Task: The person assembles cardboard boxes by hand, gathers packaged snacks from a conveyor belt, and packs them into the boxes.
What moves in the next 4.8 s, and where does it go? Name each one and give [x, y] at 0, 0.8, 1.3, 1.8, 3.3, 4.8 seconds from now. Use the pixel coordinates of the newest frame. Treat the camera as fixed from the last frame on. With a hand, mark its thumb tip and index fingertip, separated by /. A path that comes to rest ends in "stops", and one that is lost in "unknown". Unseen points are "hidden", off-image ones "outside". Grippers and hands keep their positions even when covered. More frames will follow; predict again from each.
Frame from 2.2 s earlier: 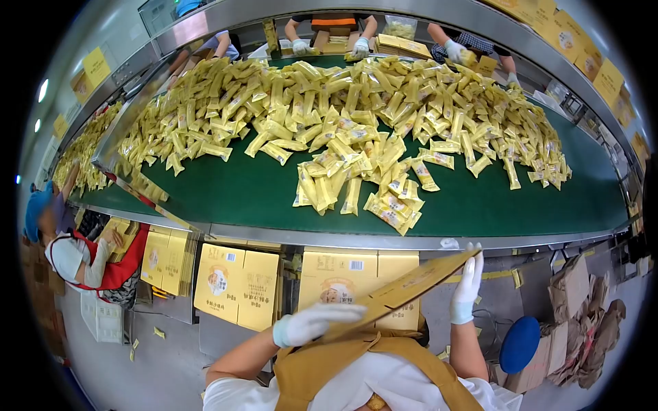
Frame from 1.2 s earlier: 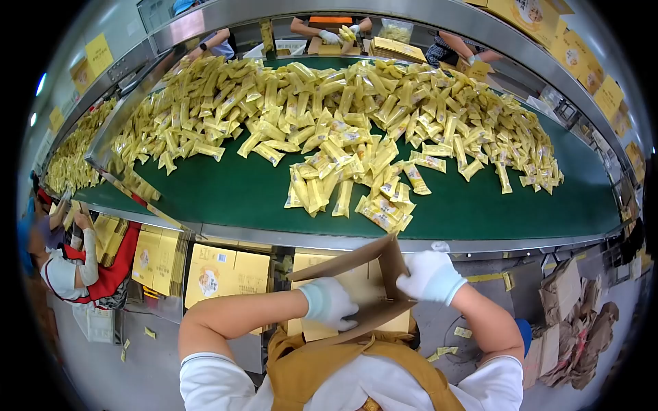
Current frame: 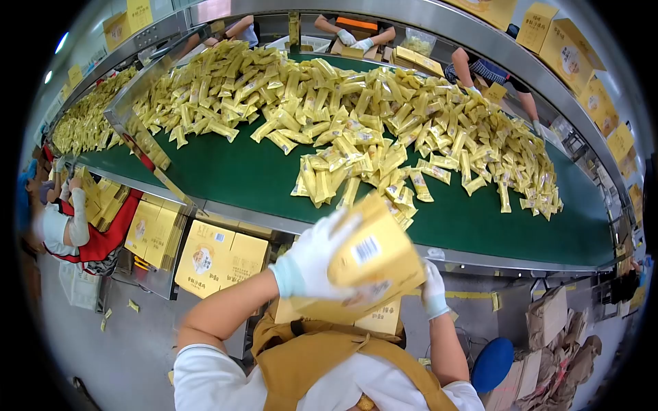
yellow cardboard box: [368, 262] [355, 288] [351, 283] stops
bunch of yellow snack packets: hidden hidden hidden hidden [342, 187] [304, 174]
bunch of yellow snack packets: hidden hidden hidden hidden [370, 204] [357, 195]
left hand: [355, 287]/[358, 216] [333, 272]/[326, 275] [322, 278]/[315, 258] [347, 176]/[336, 155] [339, 198]/[332, 185] [310, 191]/[299, 163]
right hand: [424, 265]/[416, 257] [363, 293]/[395, 255] [376, 286]/[384, 269] [374, 204]/[385, 172] [383, 212]/[380, 193] [355, 211]/[365, 195]

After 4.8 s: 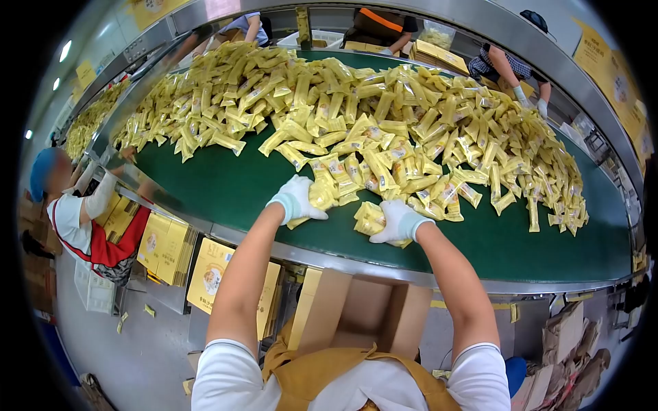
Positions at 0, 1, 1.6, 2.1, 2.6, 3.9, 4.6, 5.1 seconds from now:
bunch of yellow snack packets: [317, 198] [291, 222] [388, 316] [372, 299] stops
bunch of yellow snack packets: [376, 221] [446, 256] [344, 340] [344, 341] [359, 333] stops
bunch of yellow snack packets: hidden hidden hidden hidden hidden [369, 198] [362, 191] [349, 208]
bunch of yellow snack packets: hidden hidden hidden hidden hidden [447, 223] [436, 216] [426, 232]
left hand: [324, 219]/[311, 185] [303, 222]/[294, 199] [378, 315]/[400, 290] [374, 313]/[391, 285] [390, 209]/[386, 194] [373, 237]/[371, 210] [368, 202]/[351, 192] [339, 220]/[341, 206]
right hand: [373, 242]/[386, 221] [439, 269]/[451, 223] [343, 353]/[340, 328] [343, 358]/[350, 330] [438, 204]/[440, 197] [440, 236]/[454, 224] [432, 229]/[444, 216] [434, 239]/[437, 232]

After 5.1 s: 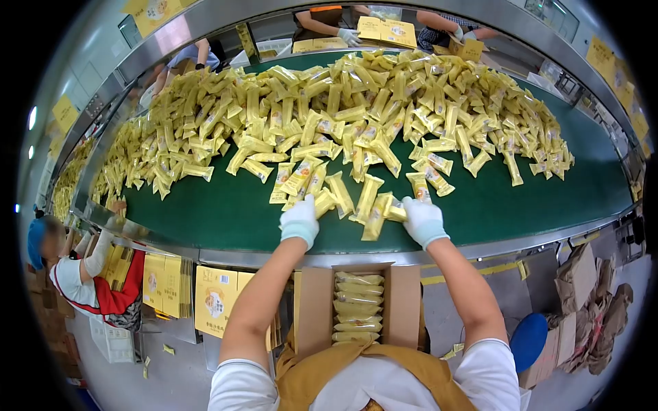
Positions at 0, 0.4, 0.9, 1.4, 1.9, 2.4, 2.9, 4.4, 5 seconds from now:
bunch of yellow snack packets: [317, 206] [315, 221] [299, 180] [316, 189] [320, 224] [304, 214] [361, 295] [360, 288] [360, 288]
bunch of yellow snack packets: [399, 211] [416, 229] [422, 192] [411, 214] [413, 212] [415, 213] [350, 333] [359, 325] [359, 325]
bunch of yellow snack packets: hidden hidden hidden hidden hidden hidden hidden [307, 186] [299, 214]
bunch of yellow snack packets: hidden hidden hidden hidden hidden hidden hidden [381, 236] [434, 221]
left hand: [310, 219]/[308, 205] [325, 241]/[303, 204] [310, 172]/[307, 166] [330, 209]/[306, 178] [324, 247]/[310, 212] [313, 234]/[285, 195] [354, 330]/[360, 257] [325, 200]/[318, 176] [300, 221]/[292, 208]
right hand: [408, 216]/[409, 208] [417, 247]/[429, 207] [405, 199]/[425, 178] [410, 238]/[417, 204] [411, 238]/[419, 205] [409, 249]/[427, 185] [349, 346]/[331, 317] [353, 228]/[352, 196] [436, 239]/[446, 226]

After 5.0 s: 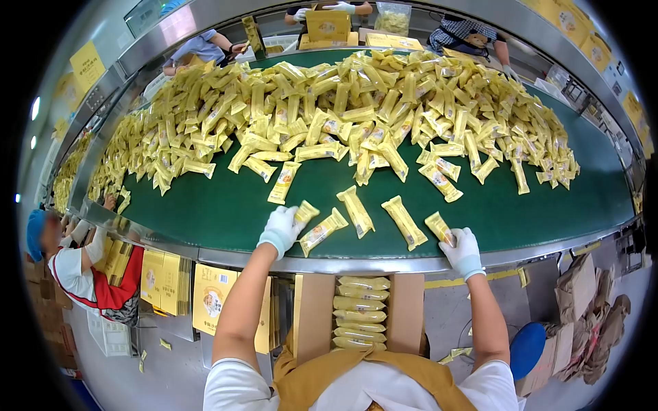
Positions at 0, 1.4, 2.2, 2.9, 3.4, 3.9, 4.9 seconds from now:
yellow cardboard box: [361, 313] [361, 313] [361, 313] [361, 313] [361, 313] [373, 297] hidden
bunch of yellow snack packets: [302, 216] [306, 217] [304, 225] [365, 301] [359, 300] [390, 283] hidden
bunch of yellow snack packets: [440, 228] [383, 204] [397, 216] [351, 350] [370, 345] [364, 333] hidden
left hand: [303, 224]/[295, 210] [305, 230]/[297, 209] [302, 243]/[288, 214] [363, 326]/[376, 297] [377, 356]/[375, 309] [310, 307]/[313, 291] outside
right hand: [441, 246]/[452, 233] [392, 212]/[397, 198] [395, 246]/[410, 197] [361, 354]/[357, 338] [370, 281]/[380, 270] [429, 284]/[431, 280] unknown

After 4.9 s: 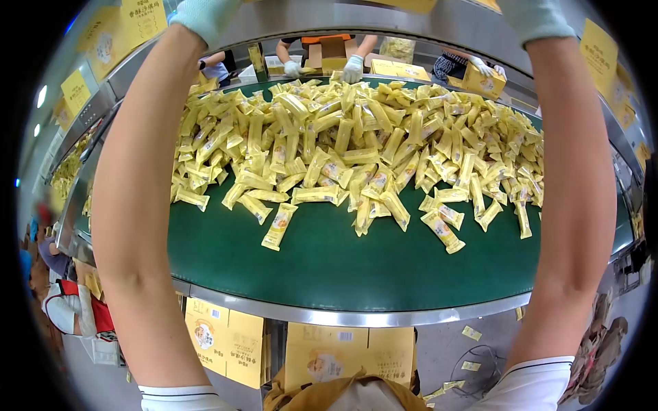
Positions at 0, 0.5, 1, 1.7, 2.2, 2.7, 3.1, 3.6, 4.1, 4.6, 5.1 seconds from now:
yellow cardboard box: [350, 360] [350, 360] [350, 360] [350, 360] [350, 360] [350, 360] [350, 360] [349, 359] [383, 379] [373, 383] [359, 397]
heap of yellow snack packets: [386, 170] [386, 170] [386, 170] [399, 180] [387, 185] [357, 217] [364, 225] stops

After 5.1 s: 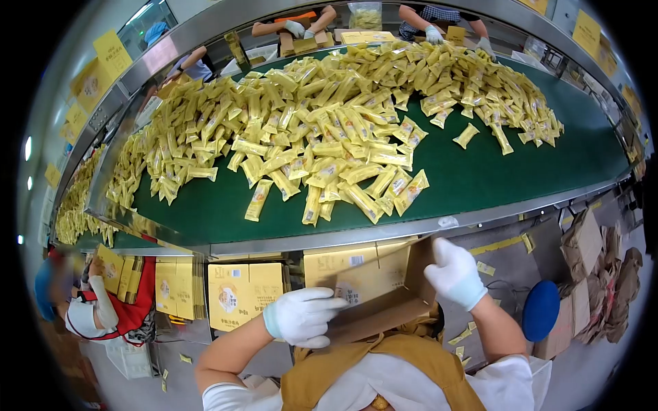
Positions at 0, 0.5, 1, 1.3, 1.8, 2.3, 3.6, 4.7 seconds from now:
yellow cardboard box: [375, 293] [371, 278] [380, 269] [395, 267] [367, 286] [370, 282] [371, 276] [371, 276]
bunch of yellow snack packets: hidden hidden hidden hidden hidden hidden [308, 197] [327, 164]
left hand: [328, 335]/[316, 325] [359, 271]/[354, 244] [372, 305]/[372, 241] [345, 267]/[356, 248] [343, 278]/[341, 277] [328, 282]/[325, 273] [305, 201]/[293, 180] [331, 180]/[320, 164]
right hand: [434, 266]/[432, 254] [396, 310]/[400, 256] [443, 235]/[426, 232] [442, 249]/[447, 230] [377, 289]/[398, 248] [413, 271]/[418, 255] [405, 223]/[401, 189] [408, 212]/[407, 193]

